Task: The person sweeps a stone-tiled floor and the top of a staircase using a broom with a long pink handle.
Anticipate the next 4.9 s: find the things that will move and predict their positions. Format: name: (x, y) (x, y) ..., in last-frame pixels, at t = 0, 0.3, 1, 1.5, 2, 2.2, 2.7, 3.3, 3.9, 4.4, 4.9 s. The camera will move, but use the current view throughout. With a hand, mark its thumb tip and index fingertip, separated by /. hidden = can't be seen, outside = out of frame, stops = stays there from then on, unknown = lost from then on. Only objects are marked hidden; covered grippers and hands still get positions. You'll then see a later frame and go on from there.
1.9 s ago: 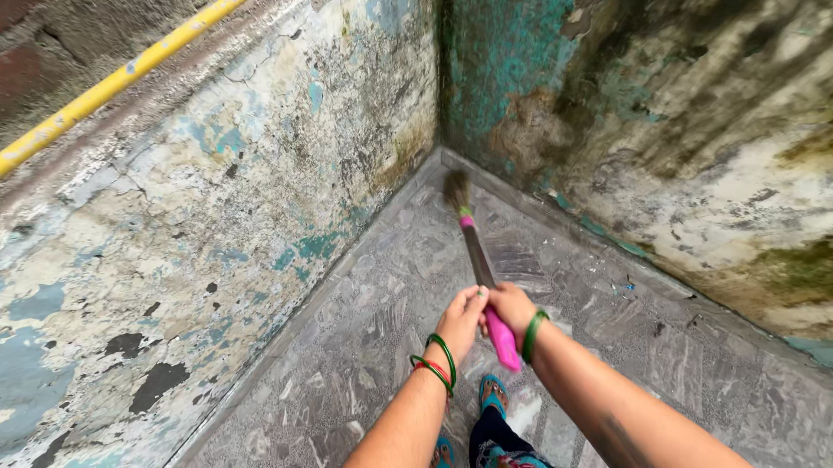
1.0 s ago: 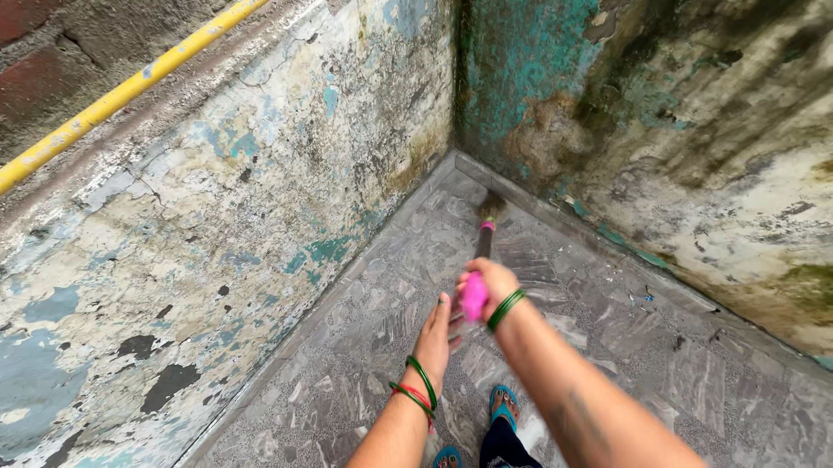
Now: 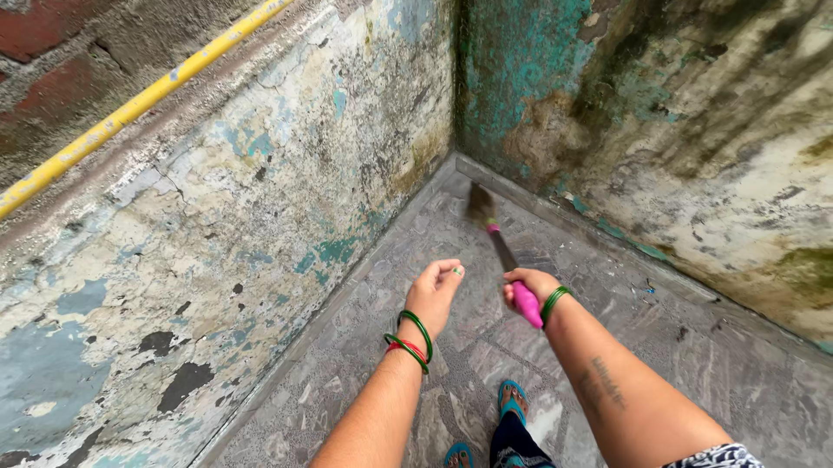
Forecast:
grass broom with pink handle: (504, 252) (519, 294) (582, 322) (580, 334) (616, 370) (585, 373) (659, 422) (695, 407) (672, 456) outside (748, 461)
left hand: (461, 272)/(458, 265) (469, 299)/(472, 294) (523, 334)/(517, 320) (534, 354)/(528, 338) (563, 364)/(557, 350) (591, 388)/(585, 372) (618, 439)/(603, 415) outside outside outside outside/(644, 458)
right hand: (506, 275)/(509, 282) (506, 325)/(508, 328) (567, 345)/(572, 351) (574, 376)/(578, 370) (606, 423)/(616, 409) (589, 433)/(595, 405) outside/(661, 467) (690, 442)/(691, 445) outside outside outside

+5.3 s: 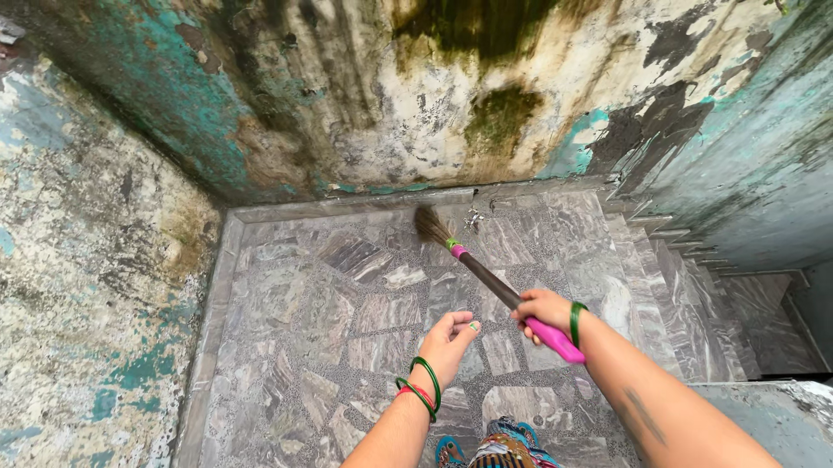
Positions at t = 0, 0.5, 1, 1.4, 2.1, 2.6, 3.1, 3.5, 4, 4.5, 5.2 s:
grass broom with pink handle: (493, 282) (520, 299) (545, 296) (552, 297) (565, 285) (567, 285) (597, 279) (573, 266) (588, 294) (600, 303) (643, 328)
left hand: (476, 327)/(471, 317) (492, 317)/(486, 306) (531, 309)/(518, 298) (542, 312)/(526, 302) (587, 330)/(570, 323) (602, 317)/(585, 308) (570, 321)/(555, 313) (588, 322)/(571, 312) (590, 310)/(574, 304) (608, 331)/(587, 321) (659, 331)/(633, 320)
right hand: (516, 314)/(516, 309) (548, 335)/(545, 319) (587, 328)/(591, 325) (595, 323)/(596, 324) (614, 319)/(601, 298) (604, 318)/(587, 299) (632, 315)/(618, 299) (601, 293)/(590, 282) (635, 339)/(617, 312) (668, 333)/(639, 305) (705, 345)/(675, 322)

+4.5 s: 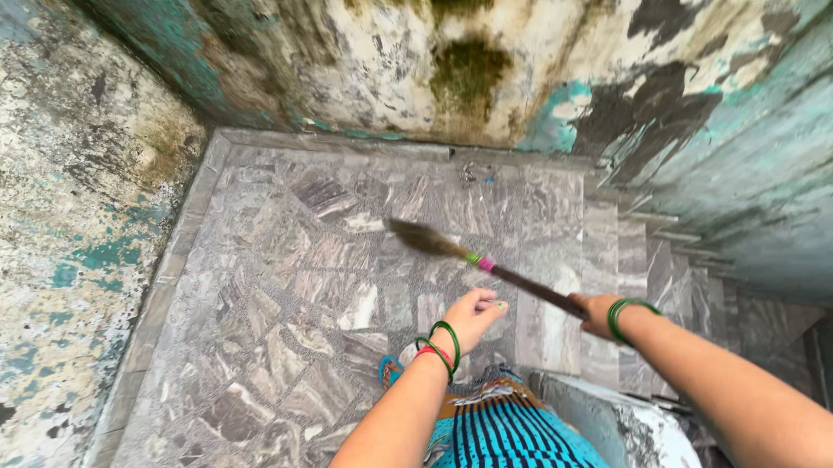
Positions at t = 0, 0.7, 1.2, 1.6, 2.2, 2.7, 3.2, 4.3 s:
grass broom with pink handle: (527, 285) (558, 317) (592, 281) (609, 309) (577, 287) (562, 264) (599, 267) (533, 245)
left hand: (504, 309)/(495, 297) (553, 319)/(540, 305) (522, 268)/(508, 250) (481, 276)/(467, 262) (486, 280)/(472, 267) (483, 278)/(470, 267) (473, 278)/(459, 269) (486, 276)/(475, 264)
right hand: (582, 327)/(566, 294) (610, 345)/(593, 317) (638, 325)/(629, 291) (665, 335)/(640, 307) (633, 323)/(621, 295) (600, 303)/(596, 280) (642, 311)/(639, 289) (557, 281)/(554, 263)

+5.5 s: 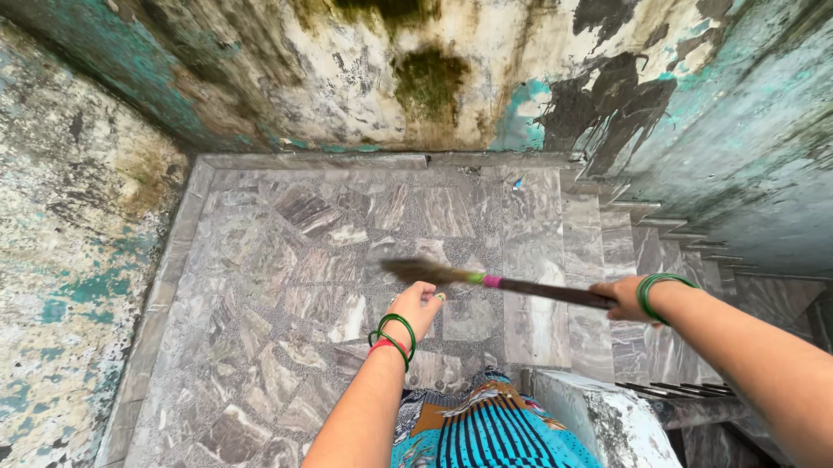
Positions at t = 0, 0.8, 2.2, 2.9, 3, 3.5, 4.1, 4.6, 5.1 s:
grass broom with pink handle: (540, 290) (588, 286) (502, 276) (465, 289) (457, 287) (449, 337) (445, 309) (379, 313) (354, 247)
left hand: (441, 299)/(430, 290) (477, 278)/(469, 268) (431, 253)/(433, 246) (419, 222)/(427, 216) (418, 215)/(426, 210) (403, 229)/(413, 226) (398, 254)/(410, 249) (354, 241)/(366, 238) (337, 206)/(350, 205)
right hand: (613, 318)/(591, 288) (628, 340)/(630, 310) (498, 322)/(513, 322) (443, 336)/(464, 335) (431, 337)/(452, 335) (403, 353)/(421, 364) (395, 353)/(414, 357) (333, 334)/(352, 339) (304, 283)/(327, 285)

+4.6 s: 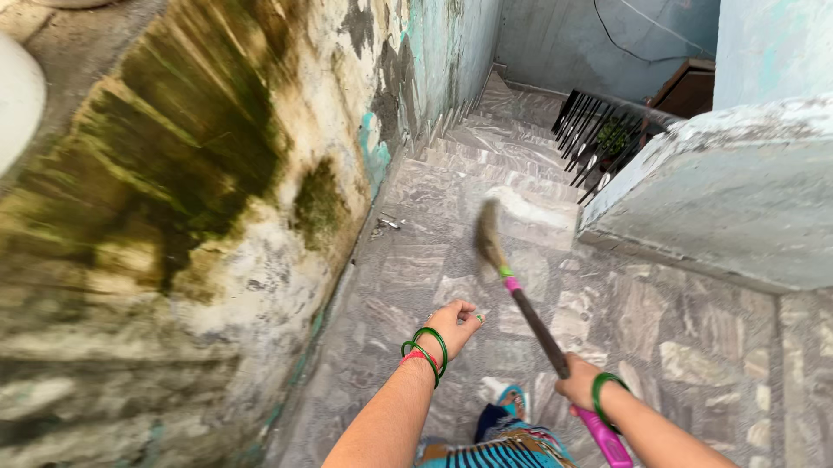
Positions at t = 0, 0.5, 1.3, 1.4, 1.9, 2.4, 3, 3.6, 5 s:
grass broom with pink handle: (539, 328) (467, 333) (497, 346) (497, 342) (515, 313) (511, 320) (518, 305) (503, 343) (445, 361)
left hand: (480, 320)/(469, 311) (422, 334)/(416, 325) (437, 333)/(430, 320) (452, 335)/(445, 323) (441, 337)/(434, 324) (432, 335)/(425, 323) (423, 339)/(416, 326) (444, 347)/(437, 333) (437, 353)/(431, 341)
right hand: (558, 385)/(562, 367) (504, 401)/(505, 376) (552, 430)/(542, 377) (550, 427)/(543, 372) (552, 379)/(550, 339) (562, 392)/(555, 348) (579, 364)/(563, 324) (556, 420)/(550, 371) (461, 411)/(465, 377)

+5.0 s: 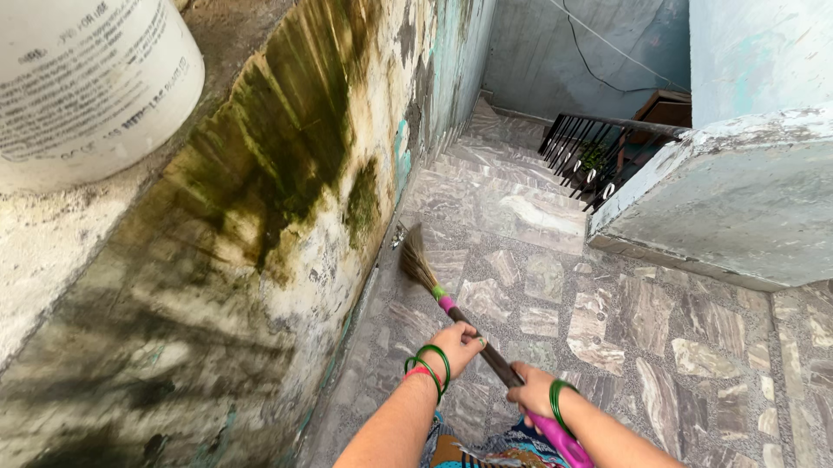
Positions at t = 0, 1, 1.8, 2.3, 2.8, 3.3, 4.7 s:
grass broom with pink handle: (488, 352) (550, 352) (497, 385) (479, 409) (503, 386) (525, 385) (510, 344)
left hand: (484, 342)/(474, 333) (506, 342)/(490, 331) (486, 382)/(475, 368) (480, 391)/(471, 375) (465, 379)/(457, 362) (483, 370)/(476, 353) (435, 332)/(431, 321)
right hand: (511, 399)/(508, 368) (609, 424)/(596, 374) (520, 447)/(519, 425) outside/(511, 454) (520, 461)/(533, 423) outside/(565, 438) (548, 406)/(543, 375)

